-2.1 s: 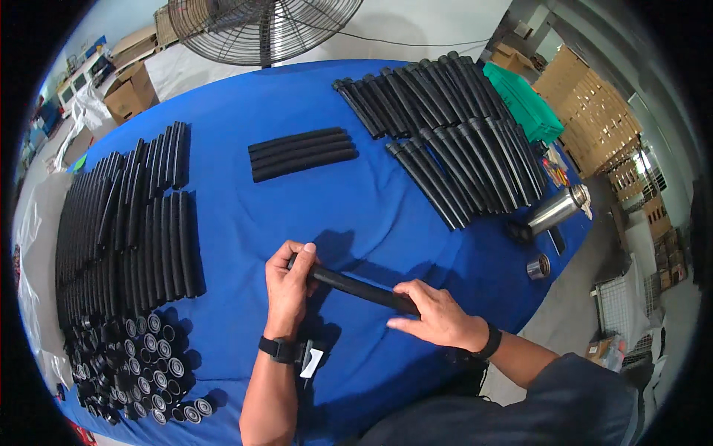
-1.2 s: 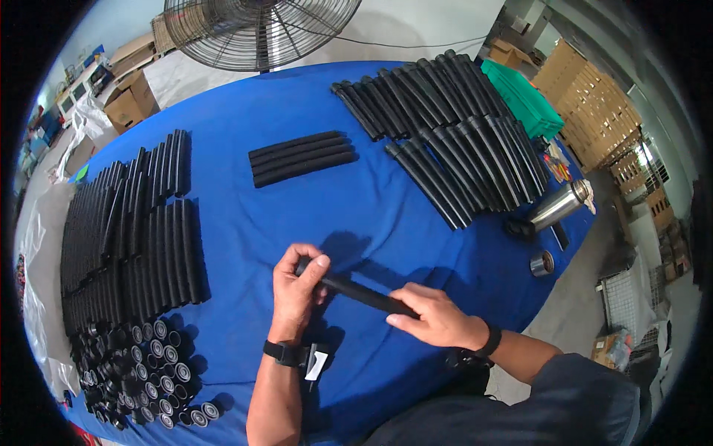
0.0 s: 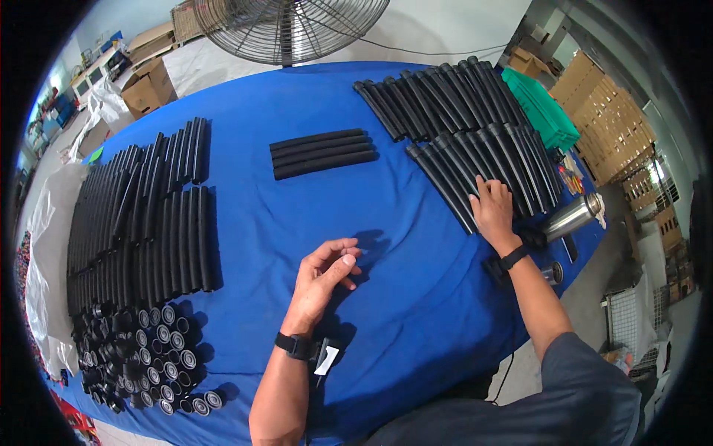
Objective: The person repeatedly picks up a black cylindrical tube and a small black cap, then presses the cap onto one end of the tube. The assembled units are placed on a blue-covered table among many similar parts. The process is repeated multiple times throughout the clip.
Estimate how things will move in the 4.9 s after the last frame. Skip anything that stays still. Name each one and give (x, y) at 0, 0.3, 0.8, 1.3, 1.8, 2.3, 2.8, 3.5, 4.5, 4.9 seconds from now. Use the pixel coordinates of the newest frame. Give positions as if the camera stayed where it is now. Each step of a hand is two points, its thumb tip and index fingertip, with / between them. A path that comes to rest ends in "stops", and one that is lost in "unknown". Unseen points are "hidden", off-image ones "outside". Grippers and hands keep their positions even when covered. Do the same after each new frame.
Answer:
black plastic tube: (326, 166) (326, 166) (322, 166) (338, 225) (362, 293) (361, 297) (399, 255) (378, 302) (416, 257) (386, 303)
small black cap: (213, 399) (213, 399) (213, 399) (213, 399) (228, 389) (247, 377) (312, 287) (339, 313) (362, 307) hidden
left hand: (352, 256)/(355, 243) (351, 255)/(357, 244) (359, 252)/(368, 250) (371, 259)/(367, 284) (235, 377)/(218, 366) (262, 379)/(236, 364) (308, 256)/(321, 260) (371, 316)/(381, 284) (394, 313)/(393, 271) (377, 320)/(386, 274)
right hand: (473, 197)/(480, 178) (471, 192)/(478, 173) (343, 184)/(337, 156) (369, 238)/(365, 192) (391, 295)/(386, 269) (383, 295)/(377, 271) (413, 274)/(415, 252) (412, 317)/(406, 281) (437, 234)/(426, 221) (406, 316)/(404, 288)

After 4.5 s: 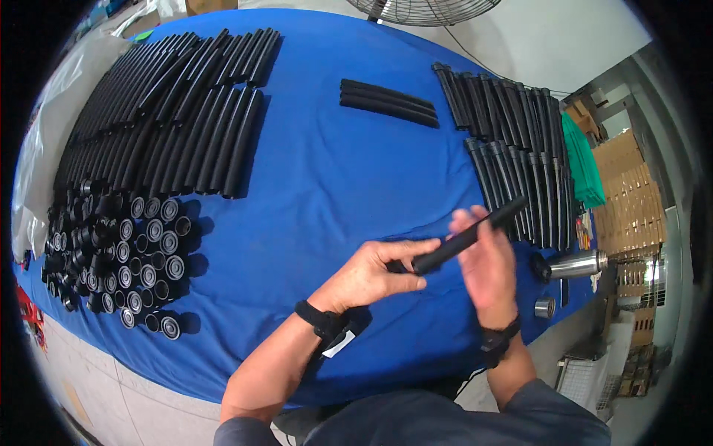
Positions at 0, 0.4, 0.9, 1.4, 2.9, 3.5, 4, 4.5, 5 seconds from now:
black plastic tube: (470, 235) (430, 269) (429, 270) (430, 271) (444, 260) (384, 280) (373, 282) (371, 282) (390, 246)
small black cap: (397, 266) hidden hidden hidden (373, 238) (339, 221) (331, 222) (331, 223) (351, 190)
left hand: (422, 284)/(436, 243) (417, 283)/(435, 241) (413, 289)/(434, 254) (415, 285)/(435, 252) (356, 198)/(391, 227) (311, 185)/(355, 201) (306, 186)/(341, 213) (308, 189)/(344, 210) (320, 145)/(354, 165)
right hand: (487, 224)/(478, 209) (427, 292)/(435, 264) (437, 292)/(441, 247) (437, 293)/(441, 243) (442, 283)/(447, 269) (407, 297)/(387, 289) (393, 300)/(377, 287) (387, 303)/(379, 276) (400, 282)/(400, 246)

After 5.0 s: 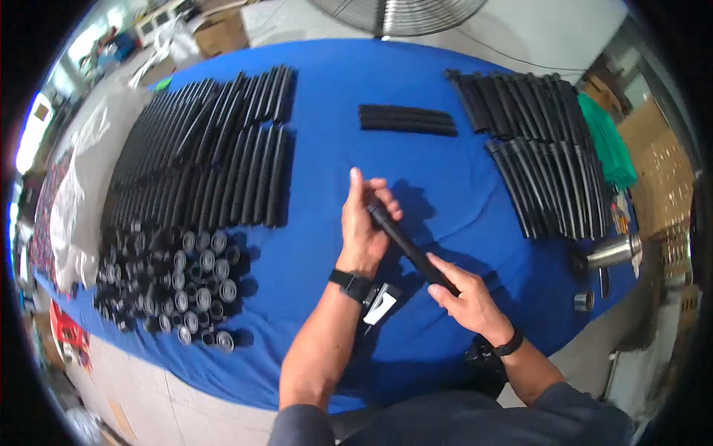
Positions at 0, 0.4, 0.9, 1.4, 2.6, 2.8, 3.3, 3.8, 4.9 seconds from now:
black plastic tube: (418, 258) (412, 258) (411, 257) (384, 243) (384, 245) (391, 247) (385, 246) (383, 242) (389, 242)
small black cap: (377, 211) (371, 215) (370, 216) (325, 198) (331, 203) (334, 203) (334, 199) (326, 197) (333, 195)
left hand: (343, 174)/(377, 187) (347, 181)/(373, 202) (346, 184)/(370, 204) (297, 175)/(326, 179) (306, 173)/(332, 187) (310, 175)/(331, 188) (316, 172)/(333, 185) stops
right hand: (431, 290)/(429, 257) (427, 295)/(429, 252) (426, 295)/(430, 252) (408, 257)/(390, 255) (407, 277)/(397, 259) (415, 271)/(398, 261) (405, 278)/(397, 251) (407, 275)/(402, 247) (414, 261)/(403, 256)

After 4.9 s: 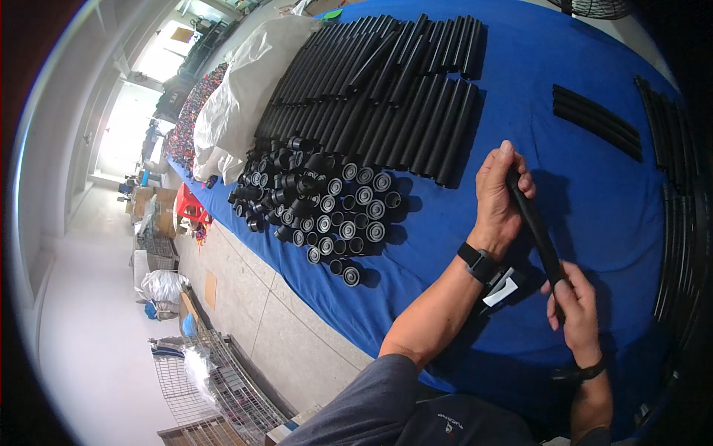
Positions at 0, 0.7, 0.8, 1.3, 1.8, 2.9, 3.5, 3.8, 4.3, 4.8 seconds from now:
black plastic tube: (547, 250) (552, 255) (553, 254) (552, 251) (553, 250) (543, 245) (552, 261) (682, 258) (693, 265) hidden
small black cap: (513, 176) (518, 175) (515, 171) (515, 172) (517, 174) (516, 192) (531, 199) (685, 198) hidden hidden
left hand: (500, 142)/(513, 158) (526, 149)/(528, 164) (533, 153)/(532, 167) (534, 156)/(531, 168) (534, 155)/(531, 168) (529, 159)/(526, 174) (536, 167)/(541, 174) (551, 176)/(563, 170) (561, 189)/(568, 187) (563, 195)/(570, 191)
right hand: (559, 281)/(551, 268) (564, 284)/(556, 262) (564, 284)/(558, 262) (555, 284)/(562, 255) (559, 284)/(561, 266) (548, 285)/(555, 263) (557, 302)/(562, 285) (672, 301)/(681, 294) unknown

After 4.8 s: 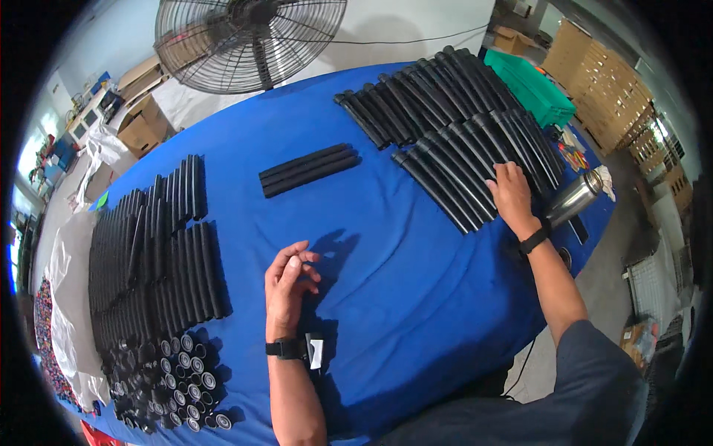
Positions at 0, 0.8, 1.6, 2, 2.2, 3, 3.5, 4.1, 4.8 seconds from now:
black plastic tube: (312, 177) (302, 195) (336, 264) (335, 261) (325, 268) (333, 264) (334, 263) (328, 264) (358, 244)
small black cap: (199, 350) (199, 350) (199, 350) (199, 350) (199, 350) (225, 303) (249, 266) (262, 274) (281, 284)
left hand: (297, 255)/(308, 244) (290, 246)/(305, 246) (299, 245)/(299, 254) (294, 245)/(294, 255) (286, 257)/(286, 266) (207, 356)/(198, 338) (246, 272)/(234, 247) (239, 263)/(260, 260) (275, 265)/(276, 244)
right hand: (492, 182)/(498, 166) (327, 176)/(324, 158) (358, 282)/(351, 248) (356, 279)/(350, 242) (350, 284)/(343, 246) (350, 283)/(346, 244) (350, 284)/(347, 246) (358, 268)/(352, 251) (374, 259)/(371, 241)

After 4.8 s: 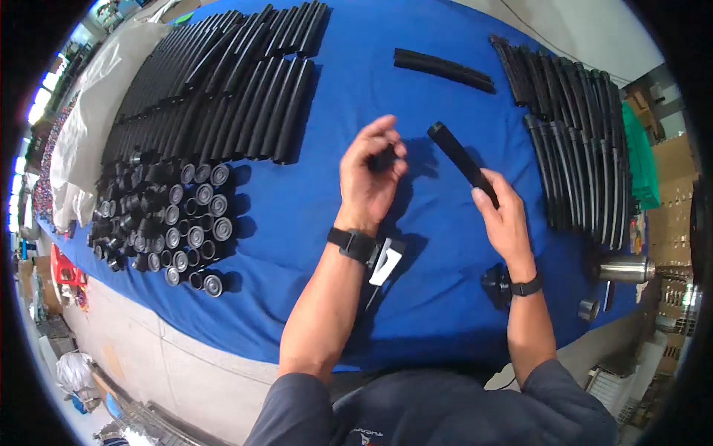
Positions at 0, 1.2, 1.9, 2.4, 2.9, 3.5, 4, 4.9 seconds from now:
black plastic tube: (468, 167) (552, 193) (480, 209) (491, 228) (504, 216) (502, 229) (512, 229) (430, 230)
small black cap: (381, 158) (434, 211) (432, 220) (430, 228) (430, 193) (429, 174) (439, 196) (395, 161)
left hand: (379, 137)/(388, 117) (461, 190)/(466, 212) (465, 224)/(484, 199) (467, 226)/(488, 206) (448, 165)/(467, 154) (419, 141)/(461, 164) (438, 153)/(475, 187) (358, 131)/(406, 151)
right hand: (475, 191)/(479, 173) (560, 200)/(566, 177) (498, 231)/(515, 208) (496, 256)/(506, 237) (498, 244)/(498, 227) (506, 251)/(492, 246) (514, 254)/(499, 246) (445, 255)/(431, 250)

